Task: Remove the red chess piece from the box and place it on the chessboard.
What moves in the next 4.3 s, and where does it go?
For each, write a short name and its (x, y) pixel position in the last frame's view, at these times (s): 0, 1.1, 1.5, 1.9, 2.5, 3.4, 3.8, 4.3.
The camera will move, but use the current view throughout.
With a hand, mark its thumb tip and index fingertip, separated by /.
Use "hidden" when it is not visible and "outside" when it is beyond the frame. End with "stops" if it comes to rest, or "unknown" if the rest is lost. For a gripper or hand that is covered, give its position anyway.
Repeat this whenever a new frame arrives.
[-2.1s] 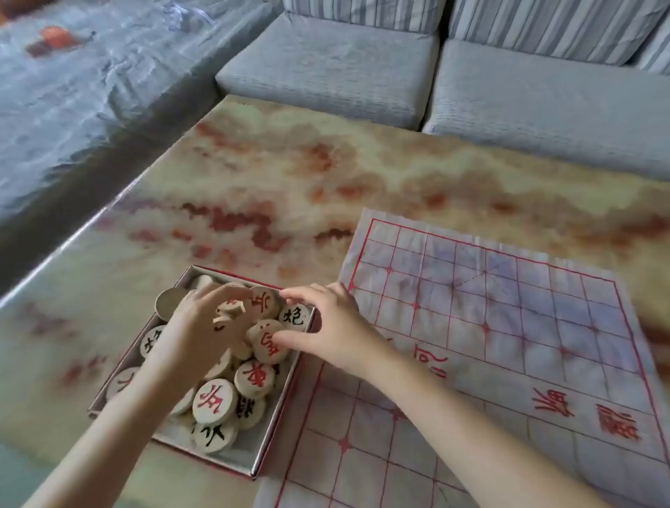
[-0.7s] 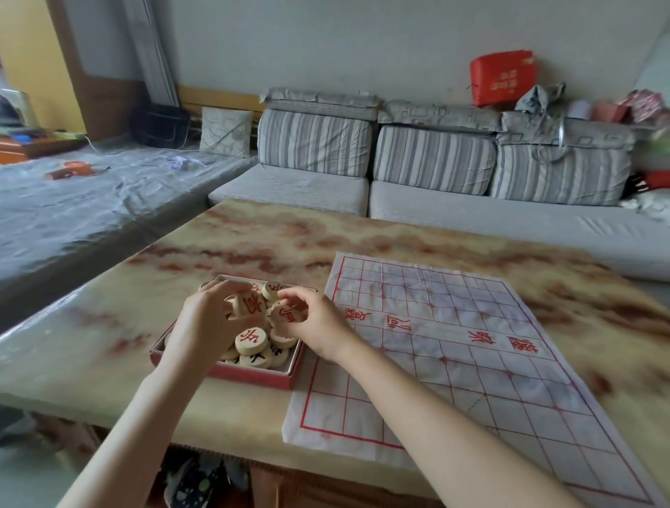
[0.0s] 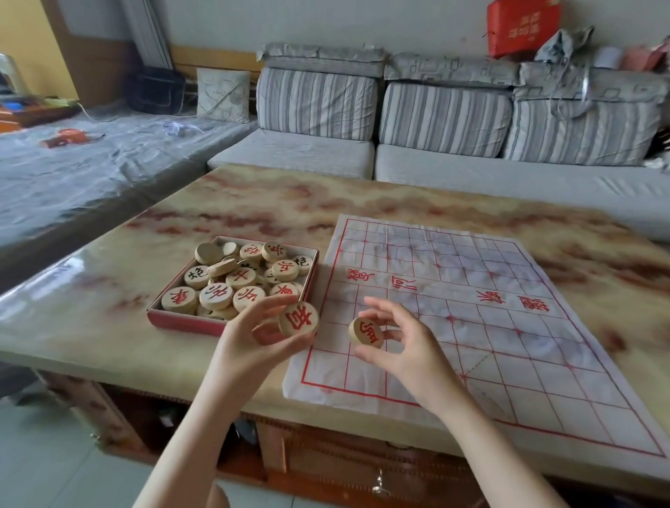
red horse chess piece (馬): (366, 332) (341, 381) stops
red elephant chess piece (相): (298, 319) (300, 341) (350, 364) (387, 389) stops
red chariot chess piece (車): (285, 292) (285, 292) (285, 292) (285, 292) (285, 292) (306, 311) (304, 374) (303, 375)
red soldier chess piece (兵): (248, 299) (248, 299) (248, 299) (248, 299) (248, 299) (236, 286) (258, 294) (321, 277)
left hand: (311, 343)/(302, 300) (311, 366)/(306, 319) (364, 391)/(355, 343) (412, 411)/(395, 362) (261, 293)/(246, 270) (256, 295)/(236, 260) (273, 307)/(257, 264) (335, 285)/(328, 256)
right hand: (352, 349)/(361, 298) (324, 402)/(327, 338) (419, 337)/(421, 303) (433, 336)/(429, 313) (360, 314)/(352, 295) (290, 327)/(299, 284) (287, 395)/(300, 343) (373, 316)/(372, 302)

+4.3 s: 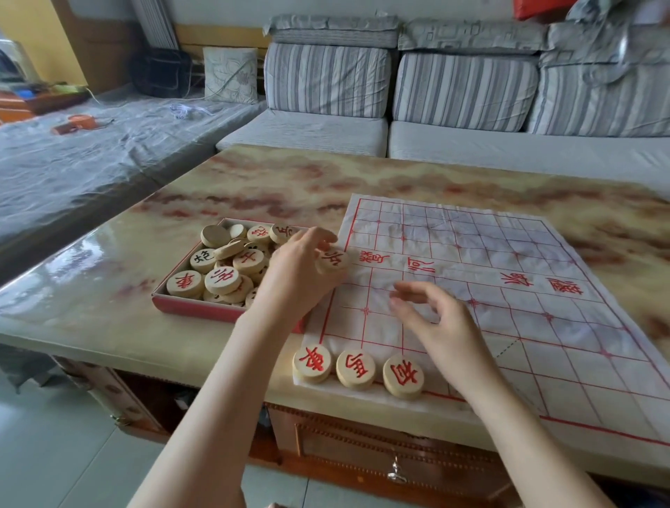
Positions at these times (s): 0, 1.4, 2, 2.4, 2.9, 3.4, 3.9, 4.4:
red soldier chess piece (兵): (332, 260) (338, 278) stops
red general chess piece (帅): (223, 279) (245, 261) (209, 272) (251, 269) (377, 302) (409, 312) (506, 396) (500, 397)
red advisor chess piece (士): (248, 260) hidden (248, 260) (314, 256) (485, 355) (448, 390) stops
left hand: (347, 268)/(339, 237) (265, 274)/(249, 255) (229, 279)/(205, 250) (271, 279)/(252, 249) (394, 318)/(384, 280) (424, 332)/(418, 292) (535, 424)/(521, 369) (450, 321)/(443, 297)
right hand: (388, 301)/(387, 285) (361, 310)/(352, 299) (242, 268)/(247, 239) (301, 271)/(309, 236) (470, 381)/(472, 325) (435, 417)/(440, 346) (585, 363)/(578, 349) (533, 355)/(525, 338)

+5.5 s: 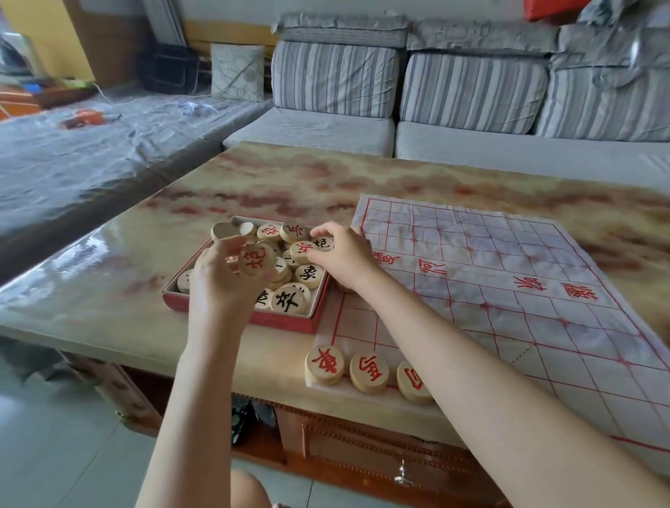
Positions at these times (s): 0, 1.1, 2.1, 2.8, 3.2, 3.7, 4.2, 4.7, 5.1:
red cannon chess piece (炮): (255, 259) (381, 302) stops
red soldier chess piece (兵): (304, 250) (435, 275) hidden (418, 290) stops
red advisor chess piece (士): (248, 253) (248, 253) (247, 250) (248, 227) (281, 230) (412, 296) (531, 349) (548, 372) (572, 411)
red soldier chess piece (兵): (294, 231) (294, 231) (294, 231) (292, 231) (328, 233) (494, 284) (575, 312) (559, 314) (564, 315)
left hand: (273, 268)/(245, 236) (394, 310)/(380, 279) (257, 251)/(242, 227) (266, 234)/(238, 198) (300, 239)/(281, 202) (432, 311)/(419, 273) (551, 374)/(541, 327) (571, 399)/(563, 350) (615, 443)/(590, 384)
right hand: (310, 248)/(312, 229) (427, 290)/(435, 258) (352, 279)/(352, 255) (287, 238)/(292, 215) (317, 247)/(325, 220) (479, 302)/(487, 263) (559, 327)/(575, 297) (553, 318)/(567, 296) (577, 328)/(583, 305)

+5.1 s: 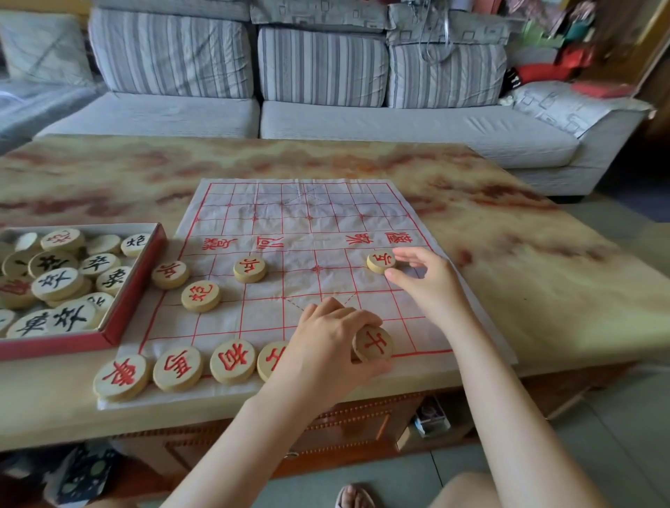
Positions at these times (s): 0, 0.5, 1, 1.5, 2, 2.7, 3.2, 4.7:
black soldier chess piece (卒): (57, 283) (57, 283) (57, 283) (57, 283) (62, 278) (142, 223) (193, 209) (195, 217)
black soldier chess piece (卒): (69, 317) (69, 317) (69, 317) (69, 317) (66, 317) (209, 217) (253, 207) (249, 214)
left hand: (399, 360)/(386, 315) (315, 290)/(313, 274) (79, 281)/(73, 263) (25, 294)/(15, 268) (54, 288)/(57, 252) (155, 230)/(137, 207) (193, 208)/(190, 208) (60, 273)/(45, 252)
right hand: (386, 270)/(391, 248) (349, 273)/(348, 251) (207, 290)/(204, 262) (88, 293)/(90, 267) (69, 307)/(60, 281) (200, 224)/(202, 210) (237, 213)/(252, 204) (92, 259)/(117, 249)

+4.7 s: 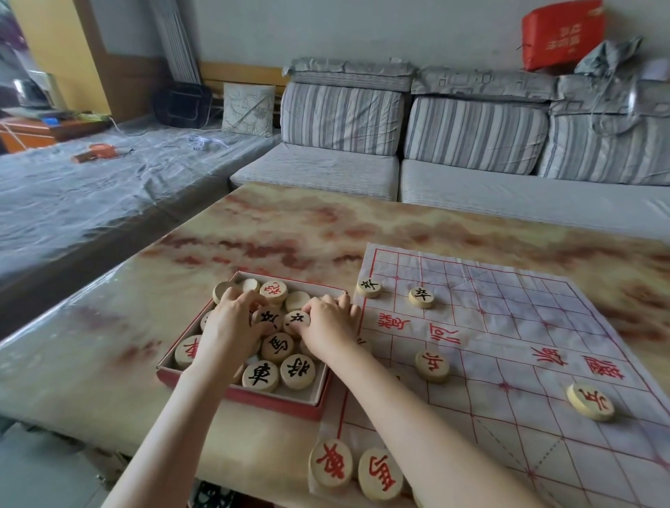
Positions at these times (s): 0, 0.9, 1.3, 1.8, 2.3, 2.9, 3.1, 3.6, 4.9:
black soldier chess piece (卒): (267, 318) (458, 297) (479, 306) stops
black soldier chess piece (卒): (296, 322) (524, 309) (548, 317) stops
red elephant chess piece (相): (247, 343) (247, 343) (247, 343) (247, 343) (247, 343) (247, 343) (247, 343) (237, 339) (389, 371)
red cannon chess piece (炮): (273, 290) (273, 290) (273, 290) (273, 290) (273, 290) (273, 290) (273, 290) (273, 290) (445, 353)
left hand: (273, 325)/(266, 303) (472, 311)/(459, 280) (490, 311)/(476, 291) (487, 304)/(471, 284) (329, 299)/(333, 281) (247, 341)/(256, 316) (253, 351)/(252, 326) (254, 349)/(245, 319) (413, 390)/(387, 347)
right hand: (293, 316)/(308, 307) (506, 313)/(520, 303) (533, 318)/(550, 316) (524, 310)/(545, 298) (362, 314)/(359, 296) (304, 338)/(302, 315) (280, 344)/(280, 323) (282, 307)/(283, 285) (431, 373)/(435, 329)

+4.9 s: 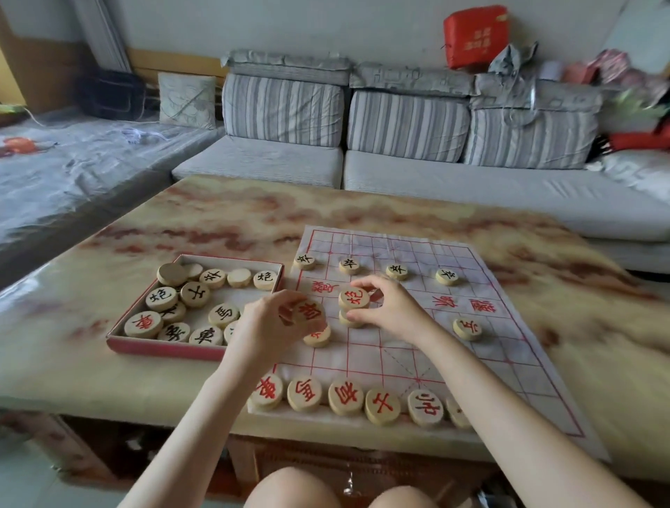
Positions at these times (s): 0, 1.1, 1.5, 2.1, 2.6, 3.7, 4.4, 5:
red elephant chess piece (相): (307, 312) (452, 365) (475, 374) (497, 404) (503, 417) (509, 419) stops
red cannon chess piece (炮): (354, 299) (492, 345) (517, 356) (511, 357) stops
red chariot chess piece (車): (143, 324) hidden hidden hidden hidden (145, 323) (115, 303) (105, 324)
left hand: (326, 324)/(309, 298) (479, 379)/(456, 348) (506, 391)/(481, 356) (536, 423)/(505, 380) (536, 435)/(502, 378) (157, 322)/(147, 310) (132, 306)/(114, 281) (124, 327)/(105, 299)
right hand: (345, 315)/(349, 283) (486, 365)/(494, 335) (510, 373)/(518, 345) (526, 367)/(529, 346) (515, 369)/(512, 349) (273, 318)/(272, 302) (204, 312)/(201, 298) (142, 330)/(142, 310)

